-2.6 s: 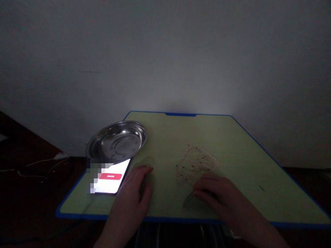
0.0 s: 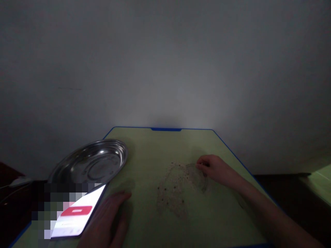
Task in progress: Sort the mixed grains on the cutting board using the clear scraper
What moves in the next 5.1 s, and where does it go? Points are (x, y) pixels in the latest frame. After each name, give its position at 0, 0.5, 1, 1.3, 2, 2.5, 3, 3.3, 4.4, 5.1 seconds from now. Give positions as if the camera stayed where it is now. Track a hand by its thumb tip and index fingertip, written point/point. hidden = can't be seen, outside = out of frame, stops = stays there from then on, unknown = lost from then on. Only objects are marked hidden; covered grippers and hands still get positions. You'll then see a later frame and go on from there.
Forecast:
clear semicircular plastic scraper: (197, 176) (197, 178) (197, 192) (201, 192) (181, 216) (197, 182) (188, 186) (186, 187) (185, 194) (185, 218)
right hand: (199, 166)/(199, 173) (195, 168)/(195, 175) (194, 179)/(195, 187) (197, 180)/(198, 189) (180, 201)/(178, 208) (196, 169)/(197, 177) (184, 172)/(184, 178) (180, 173)/(182, 181) (180, 180)/(182, 190) (176, 204)/(178, 212)

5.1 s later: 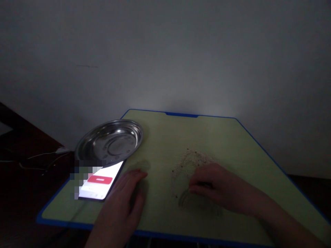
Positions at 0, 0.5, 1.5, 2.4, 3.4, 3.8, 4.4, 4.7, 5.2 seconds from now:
clear semicircular plastic scraper: (200, 202) (198, 196) (194, 192) (196, 194) (176, 200) (174, 205) (192, 191) (194, 192) (188, 201)
pile of mixed grains: (192, 166) (191, 165) (190, 165) (189, 168) (197, 160) (198, 162) (187, 166) (187, 167) (191, 163)
right hand: (190, 187)/(192, 195) (191, 182)/(195, 190) (188, 180)/(191, 188) (189, 182)/(194, 190) (167, 191)/(169, 194) (166, 194)/(169, 198) (185, 181)/(189, 186) (186, 182)/(192, 189) (181, 191)/(187, 197)

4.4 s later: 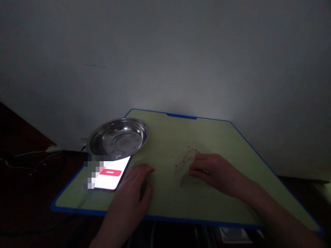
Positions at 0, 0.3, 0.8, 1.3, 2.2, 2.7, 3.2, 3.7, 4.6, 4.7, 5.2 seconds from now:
clear semicircular plastic scraper: (195, 180) (197, 181) (192, 189) (179, 192) (193, 199) (230, 187) (224, 181) (219, 193) (218, 202) (221, 193) (221, 205)
pile of mixed grains: (190, 159) (190, 160) (193, 157) (197, 156) (196, 162) (198, 164) stops
right hand: (189, 172)/(192, 177) (190, 173)/(195, 179) (185, 180)/(190, 186) (173, 185)/(174, 187) (191, 185)/(194, 192) (230, 179)/(225, 182) (226, 175)/(218, 174) (223, 189)/(213, 188) (224, 197)/(213, 196) (227, 189)/(217, 186) (226, 198)/(217, 199)

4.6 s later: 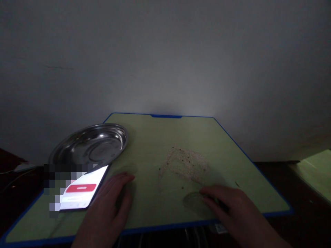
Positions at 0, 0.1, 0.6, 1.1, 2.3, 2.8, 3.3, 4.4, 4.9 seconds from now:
clear semicircular plastic scraper: (200, 203) (203, 193) (203, 206) (202, 188) (176, 212) (178, 166) (171, 168) (170, 178) (162, 175)
pile of mixed grains: (184, 165) (184, 165) (184, 165) (184, 165) (184, 165) (184, 165) (176, 165) (177, 159) (174, 155)
left hand: (129, 189)/(132, 178) (128, 189)/(132, 178) (128, 191)/(132, 180) (128, 190)/(132, 179) (126, 193)/(133, 180) (125, 193)/(132, 180) (122, 195)/(131, 182) stops
right hand: (205, 197)/(196, 197) (208, 188)/(200, 185) (207, 197)/(200, 199) (206, 183)/(199, 182) (177, 200)/(172, 205) (181, 161)/(177, 165) (171, 160)/(168, 163) (172, 170)/(172, 174) (163, 168)/(162, 171)

